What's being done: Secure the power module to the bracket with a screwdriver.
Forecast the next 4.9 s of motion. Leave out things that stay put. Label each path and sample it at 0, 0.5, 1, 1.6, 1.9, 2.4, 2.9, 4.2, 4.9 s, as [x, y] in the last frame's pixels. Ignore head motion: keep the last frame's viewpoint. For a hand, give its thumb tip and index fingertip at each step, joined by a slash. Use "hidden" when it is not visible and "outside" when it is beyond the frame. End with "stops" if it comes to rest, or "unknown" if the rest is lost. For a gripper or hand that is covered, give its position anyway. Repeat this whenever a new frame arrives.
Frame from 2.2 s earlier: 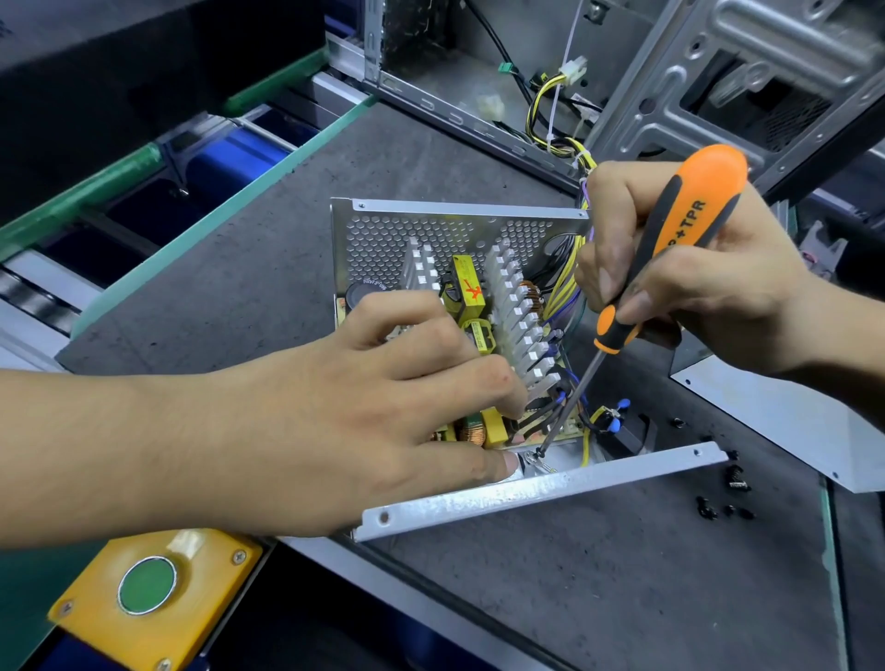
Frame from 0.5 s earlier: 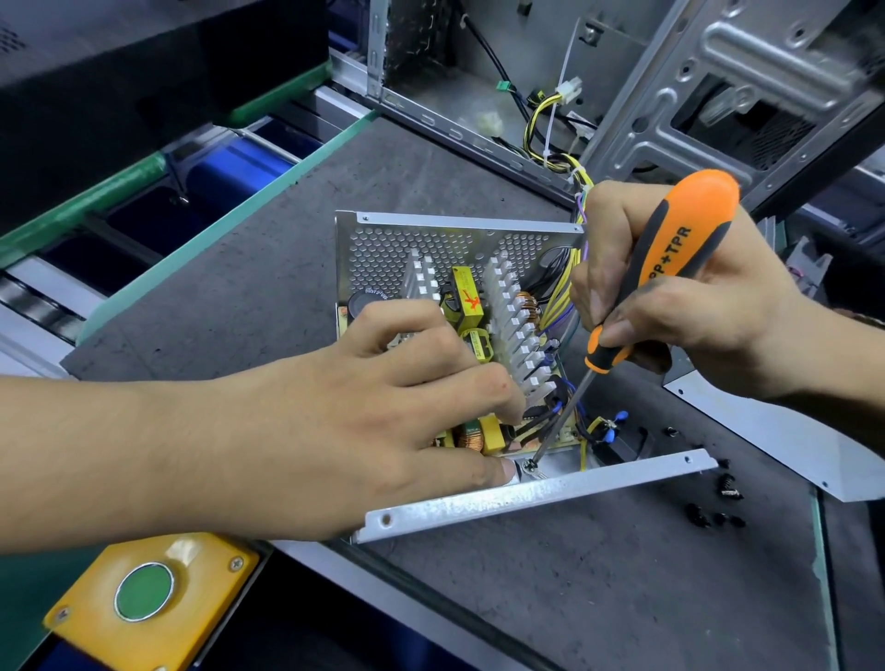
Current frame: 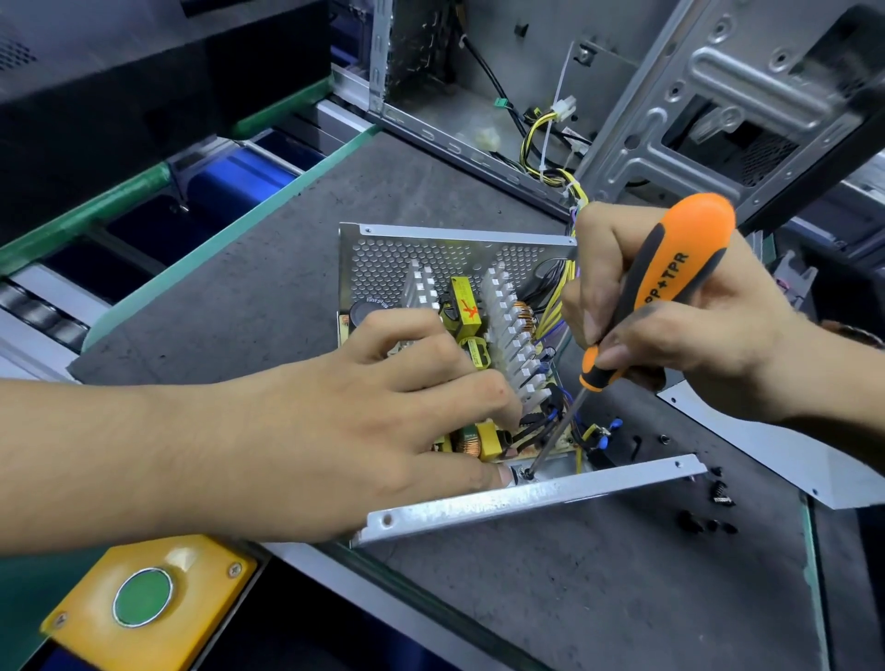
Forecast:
orange and black screwdriver: [622, 319] [616, 329] [613, 327] [669, 361] [639, 374] [663, 378] [688, 397] [731, 325] [709, 363]
open power supply module in metal bracket: [491, 371] [495, 381] [502, 416] [497, 439] [482, 439] [487, 445] [486, 439] [506, 472] [507, 452]
left hand: [431, 445]/[487, 451] [567, 433]/[548, 323] [611, 432]/[556, 327] [620, 447]/[618, 400] [578, 420]/[611, 368] [590, 435]/[593, 384] [581, 435]/[599, 396] [669, 442]/[667, 396] [672, 430]/[585, 376]

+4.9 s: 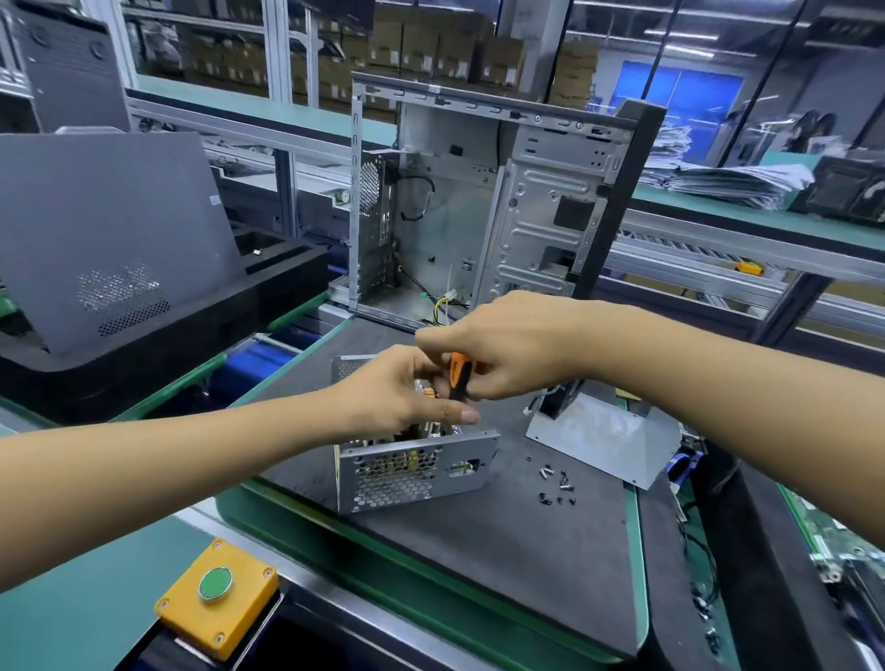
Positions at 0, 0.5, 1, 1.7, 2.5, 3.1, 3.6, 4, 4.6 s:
orange and black screwdriver: [459, 376] [467, 369] [440, 378] [448, 361] [449, 384] [432, 364] [458, 380] [500, 326] [538, 315]
open power supply module in metal bracket: [411, 445] [409, 446] [407, 445] [408, 444] [406, 444] [408, 441] [408, 443] [418, 432] [421, 425]
left hand: [474, 416]/[448, 408] [472, 413]/[449, 408] [462, 421]/[442, 405] [471, 418]/[452, 414] [460, 427]/[455, 412] [456, 417]/[450, 401] [462, 488]/[455, 419] [449, 468]/[463, 431] [520, 388]/[514, 406]
right hand: [460, 379]/[454, 362] [463, 378]/[475, 366] [443, 384]/[444, 367] [451, 374]/[451, 369] [450, 383]/[443, 362] [429, 382]/[437, 376] [455, 371]/[448, 368] [496, 322]/[493, 313] [521, 301]/[541, 294]

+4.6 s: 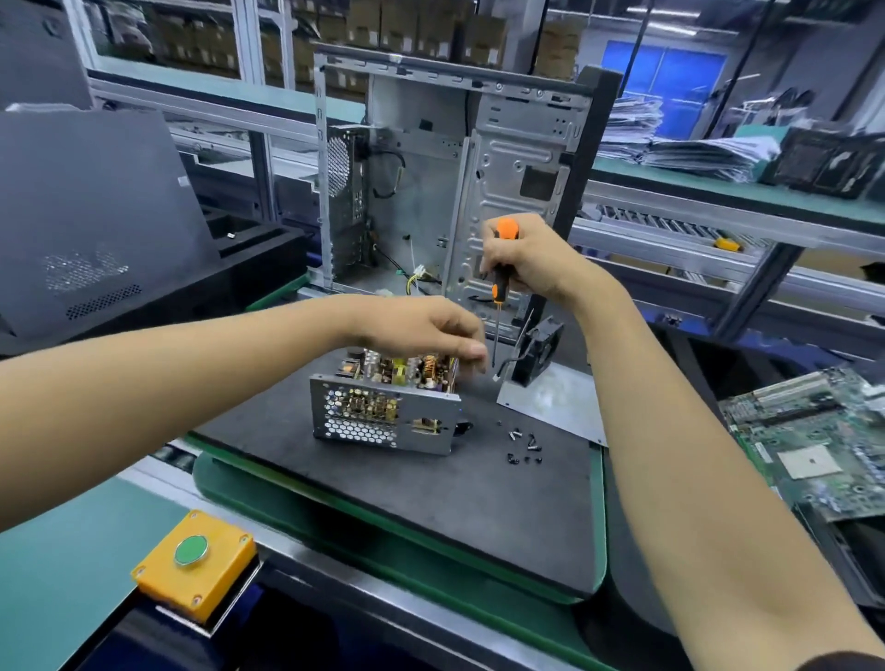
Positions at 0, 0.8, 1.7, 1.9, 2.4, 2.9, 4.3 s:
orange and black screwdriver: [501, 281] [534, 298] [535, 249] [533, 254] [506, 263] [506, 262] [516, 281]
black power inlet socket: [460, 427] [460, 427] [460, 427] [460, 427] [460, 427] [460, 427] [432, 424]
small screw: [498, 423] [498, 427] [471, 346] [470, 347] [468, 342] [465, 343] [494, 363]
left hand: [484, 352]/[479, 370] [495, 423]/[498, 417] [464, 345]/[466, 332] [464, 356]/[476, 334] [458, 352]/[461, 337] [459, 348]/[468, 336] [444, 396]/[452, 404]
right hand: [484, 268]/[502, 259] [518, 288]/[541, 275] [528, 224]/[548, 223] [525, 230]/[544, 230] [496, 245]/[514, 237] [498, 243]/[517, 239] [505, 264]/[518, 257]

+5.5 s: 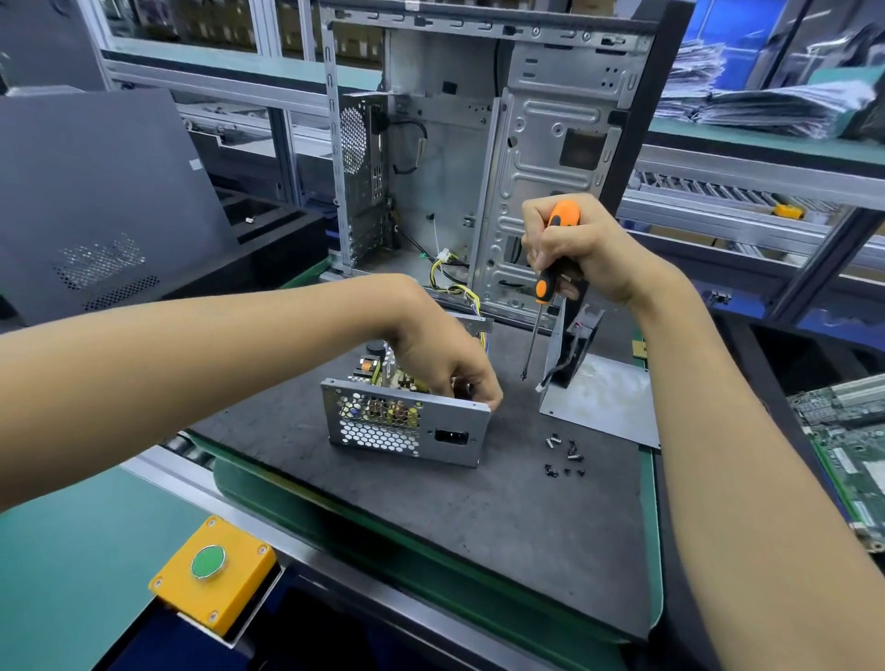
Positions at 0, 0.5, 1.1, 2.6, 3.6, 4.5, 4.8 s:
orange and black screwdriver: [548, 281] [539, 285] [529, 296] [432, 341] [439, 338] [440, 335] [437, 347]
open power supply module in metal bracket: [409, 398] [407, 398] [408, 401] [394, 395] [398, 389] [391, 396] [391, 396]
black power inlet socket: [452, 436] [450, 437] hidden [387, 426] stops
small screw: [524, 379] [518, 381] [509, 390] hidden hidden hidden hidden
left hand: [449, 418]/[459, 421] [467, 417]/[471, 425] [460, 456]/[450, 418] [441, 385]/[426, 325] [460, 376]/[436, 354] [466, 376]/[444, 349] [449, 382]/[452, 355]
right hand: [534, 263]/[548, 254] [526, 269]/[541, 258] [514, 280]/[527, 272] [414, 329]/[426, 320] [422, 318]/[446, 313] [439, 325]/[435, 318] [444, 338]/[433, 321]

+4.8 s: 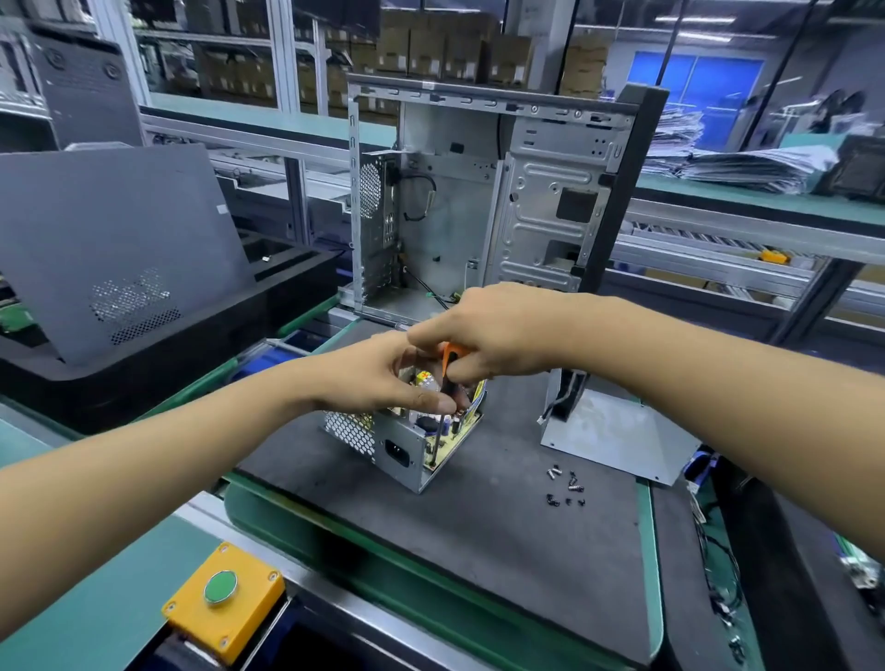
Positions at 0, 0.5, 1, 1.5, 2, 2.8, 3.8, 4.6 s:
orange and black screwdriver: [448, 379] [449, 373] [451, 377] [445, 377] [444, 374] [587, 411] [588, 349] [541, 309]
open power supply module in metal bracket: [411, 421] [404, 417] [404, 419] [401, 419] [398, 420] [430, 428] stops
small screw: hidden hidden hidden hidden hidden hidden [536, 428] [502, 390]
left hand: [458, 411]/[461, 386] [467, 407]/[462, 372] [469, 412]/[460, 384] [466, 409]/[445, 389] [464, 412]/[442, 397] [557, 504]/[556, 476] [521, 424]/[527, 420] [494, 396]/[496, 395]
right hand: [455, 370]/[444, 355] [448, 363]/[445, 358] [441, 364]/[453, 357] [432, 362]/[442, 354] [436, 359]/[449, 353] [584, 389]/[583, 376] [600, 323]/[597, 317] [553, 277]/[549, 273]

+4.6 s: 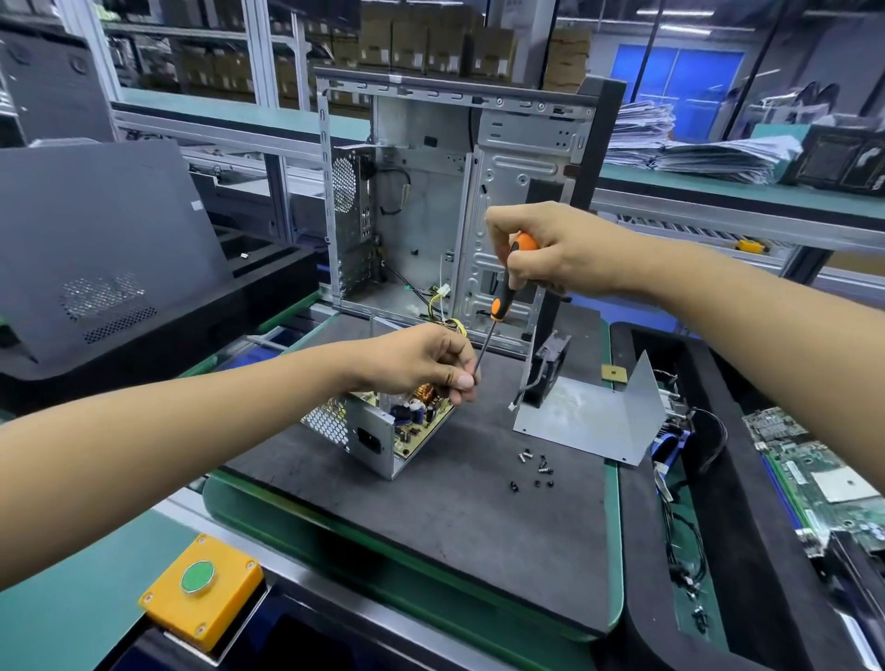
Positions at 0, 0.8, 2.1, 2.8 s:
orange and black screwdriver: [503, 297] [502, 318] [455, 361] [456, 363]
open power supply module in metal bracket: [384, 414] [385, 405] [360, 402] [361, 402]
black power inlet socket: [369, 441] [369, 442] [319, 434] [320, 435]
left hand: [465, 384]/[467, 383] [473, 379]/[441, 362] [449, 388]/[456, 380] [450, 387]/[453, 379]
right hand: [513, 266]/[510, 262] [507, 299]/[510, 288] [458, 346]/[459, 332] [458, 349]/[458, 336]

